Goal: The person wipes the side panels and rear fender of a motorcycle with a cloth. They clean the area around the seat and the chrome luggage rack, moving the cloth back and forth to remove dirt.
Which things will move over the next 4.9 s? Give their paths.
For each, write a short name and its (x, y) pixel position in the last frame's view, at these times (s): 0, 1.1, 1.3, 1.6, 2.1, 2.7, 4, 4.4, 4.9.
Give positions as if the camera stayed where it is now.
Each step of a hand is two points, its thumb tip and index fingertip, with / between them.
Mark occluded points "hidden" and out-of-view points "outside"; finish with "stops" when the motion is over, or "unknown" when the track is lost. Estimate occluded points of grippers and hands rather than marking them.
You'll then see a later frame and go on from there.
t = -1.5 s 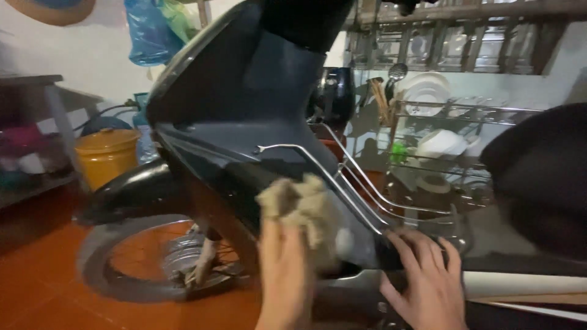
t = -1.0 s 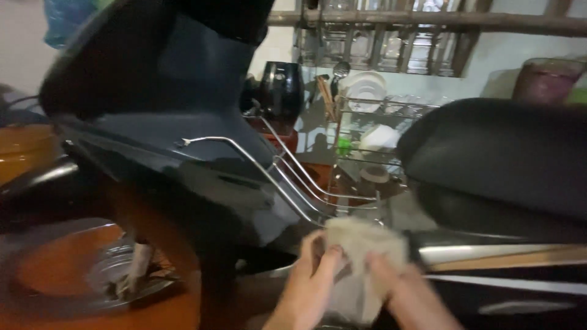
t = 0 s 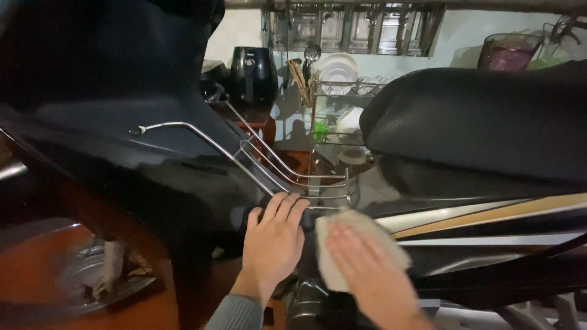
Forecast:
beige cleaning cloth: (358, 249) (519, 230) (366, 249) (506, 244) (474, 228) (459, 234) (535, 231) (477, 243) (415, 251)
right hand: (354, 270)/(332, 234) (523, 247)/(477, 212) (376, 257)/(348, 227) (508, 282)/(466, 238) (468, 252)/(424, 218) (476, 264)/(420, 224) (527, 276)/(486, 218) (493, 272)/(440, 237) (425, 278)/(389, 244)

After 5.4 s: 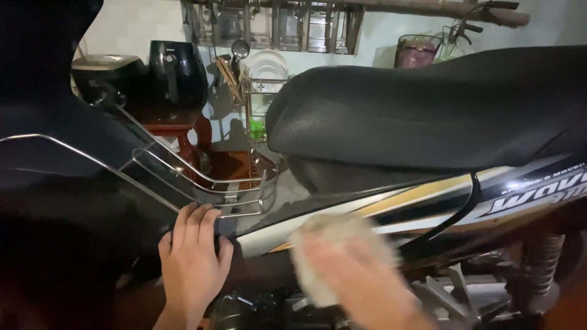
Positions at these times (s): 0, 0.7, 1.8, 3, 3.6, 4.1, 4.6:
beige cleaning cloth: (341, 255) (301, 265) (321, 234) (327, 247) (356, 241) (329, 246) (308, 243)
right hand: (340, 272)/(317, 248) (305, 282)/(279, 257) (327, 263)/(292, 225) (343, 267)/(300, 228) (356, 261)/(309, 221) (337, 269)/(300, 233) (319, 267)/(283, 236)

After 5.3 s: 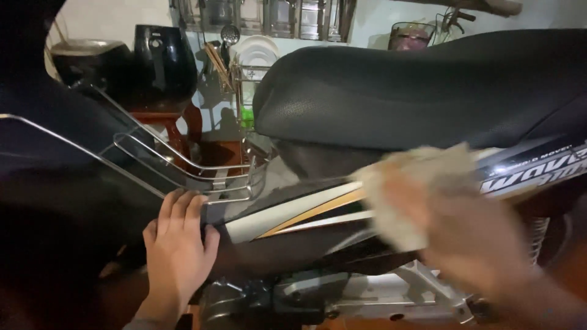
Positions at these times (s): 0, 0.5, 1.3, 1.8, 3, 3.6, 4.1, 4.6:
beige cleaning cloth: (417, 194) (323, 219) (351, 228) (353, 244) (339, 223) (390, 202) (318, 209) (327, 212)
right hand: (387, 218)/(368, 180) (338, 245)/(289, 215) (350, 257)/(307, 227) (376, 266)/(321, 241) (361, 254)/(311, 221) (389, 232)/(353, 206) (323, 234)/(285, 205) (332, 241)/(294, 198)

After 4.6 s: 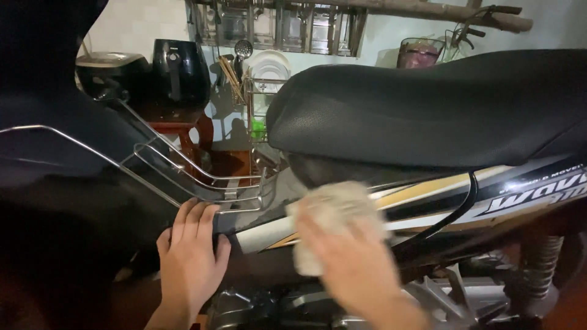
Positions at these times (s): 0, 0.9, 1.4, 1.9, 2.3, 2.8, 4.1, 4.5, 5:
beige cleaning cloth: (338, 225) (375, 214) (356, 230) (350, 244) (353, 246) (321, 293) (264, 251) (298, 238) (250, 254)
left hand: (219, 238)/(217, 209) (219, 238)/(218, 210) (220, 238)/(220, 210) (223, 238)/(222, 208) (220, 239)/(221, 209) (221, 236)/(219, 207) (279, 264)/(268, 228) (321, 246)/(327, 223) (270, 262)/(269, 250)
right hand: (342, 254)/(305, 211) (377, 247)/(333, 210) (361, 264)/(323, 225) (354, 272)/(322, 231) (340, 269)/(319, 228) (327, 291)/(322, 281) (383, 264)/(412, 199) (383, 278)/(416, 198) (382, 277)/(416, 198)

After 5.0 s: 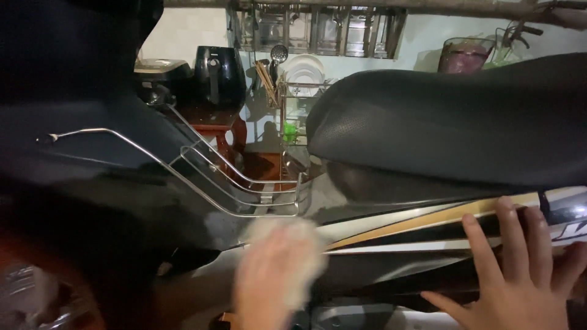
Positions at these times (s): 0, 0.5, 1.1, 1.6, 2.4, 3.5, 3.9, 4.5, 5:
beige cleaning cloth: (284, 259) (236, 254) (280, 257) (333, 255) (337, 262) (264, 267) (259, 267) (261, 274) (302, 259)
left hand: (304, 270)/(304, 257) (253, 267)/(259, 243) (280, 278)/(287, 227) (330, 271)/(340, 243) (358, 293)/(362, 251) (285, 258)/(271, 243) (287, 263)/(287, 245) (290, 268)/(288, 245) (336, 259)/(333, 231)
right hand: (424, 297)/(468, 216) (427, 299)/(463, 218) (427, 301)/(466, 221) (427, 300)/(463, 221) (425, 296)/(502, 221) (436, 302)/(500, 224) stops

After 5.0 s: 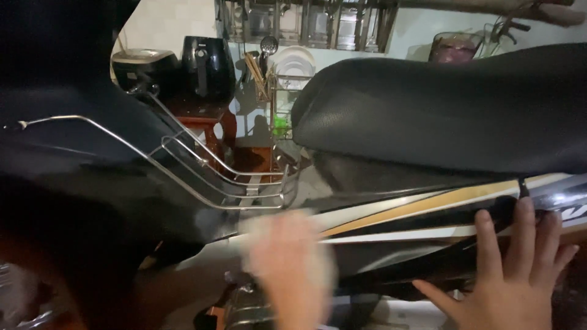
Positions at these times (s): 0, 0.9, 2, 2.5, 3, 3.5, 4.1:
beige cleaning cloth: (289, 252) (256, 263) (442, 249) (411, 254) (350, 270) (366, 254) (256, 254)
left hand: (324, 251)/(320, 223) (273, 264)/(272, 240) (456, 267)/(481, 254) (421, 273)/(449, 258) (373, 281)/(388, 264) (374, 257)/(386, 238) (281, 259)/(284, 235)
right hand: (422, 291)/(483, 214) (425, 293)/(485, 209) (454, 261)/(483, 212) (444, 278)/(483, 214) (430, 285)/(485, 213) (428, 287)/(483, 211) (427, 291)/(481, 210)

